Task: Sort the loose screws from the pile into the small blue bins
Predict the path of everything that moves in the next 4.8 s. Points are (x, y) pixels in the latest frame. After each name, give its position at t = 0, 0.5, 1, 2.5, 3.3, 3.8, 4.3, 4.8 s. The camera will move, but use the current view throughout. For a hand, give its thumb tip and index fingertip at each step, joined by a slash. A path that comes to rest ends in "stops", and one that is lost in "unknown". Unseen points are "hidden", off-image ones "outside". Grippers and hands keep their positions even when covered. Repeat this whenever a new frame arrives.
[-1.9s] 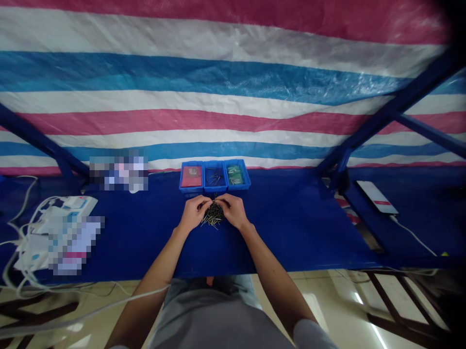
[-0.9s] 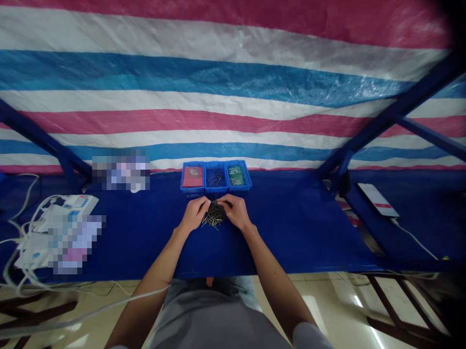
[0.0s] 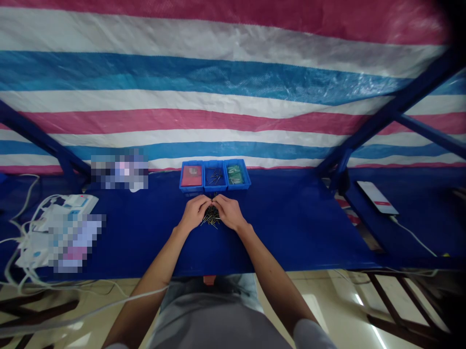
left hand: (210, 202)/(212, 206) (212, 202)/(214, 206) (208, 200)/(209, 208) (204, 194)/(207, 200) (210, 200)/(213, 198) stops
right hand: (214, 202)/(213, 206) (216, 198)/(222, 210) (216, 200)/(213, 203) (227, 204)/(224, 204) (220, 197)/(217, 198) (214, 202)/(210, 199) (215, 200)/(217, 208) (215, 200)/(220, 210)

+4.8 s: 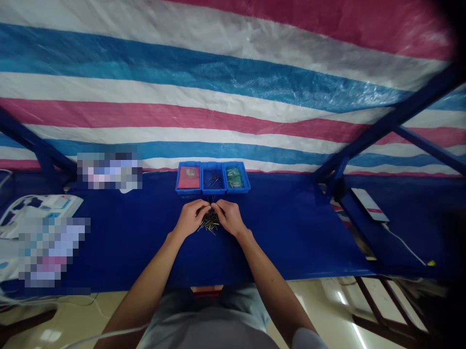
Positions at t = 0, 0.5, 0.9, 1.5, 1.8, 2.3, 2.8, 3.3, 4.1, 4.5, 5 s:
left hand: (209, 207)/(210, 210) (208, 206)/(207, 214) (206, 204)/(203, 218) (207, 205)/(204, 217) (209, 206)/(206, 215) (209, 207)/(209, 209) stops
right hand: (214, 205)/(218, 215) (212, 207)/(209, 208) stops

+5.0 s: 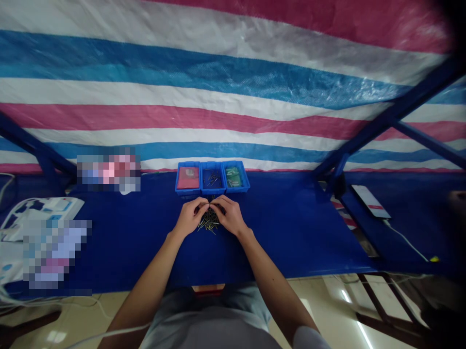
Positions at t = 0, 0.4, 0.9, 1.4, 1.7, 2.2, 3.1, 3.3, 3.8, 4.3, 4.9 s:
left hand: (208, 206)/(208, 207) (208, 205)/(208, 210) (206, 204)/(204, 216) (208, 205)/(208, 210) stops
right hand: (212, 206)/(209, 205) (212, 206)/(209, 205) (211, 207)/(208, 208) (213, 206)/(209, 207) (213, 205)/(214, 212) (213, 203)/(216, 212) (213, 205)/(208, 206) (213, 205)/(209, 207) (213, 202)/(217, 215) (213, 205)/(208, 206) (214, 202)/(217, 212)

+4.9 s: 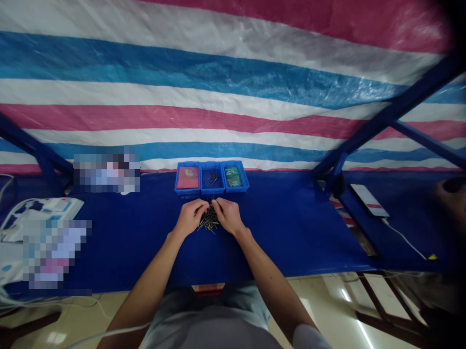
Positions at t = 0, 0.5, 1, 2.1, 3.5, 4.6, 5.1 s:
right hand: (214, 202)/(216, 212) (213, 204)/(210, 202) (213, 204)/(207, 204) (214, 201)/(216, 210) (211, 205)/(209, 207) (213, 204)/(208, 205) (212, 205)/(214, 213)

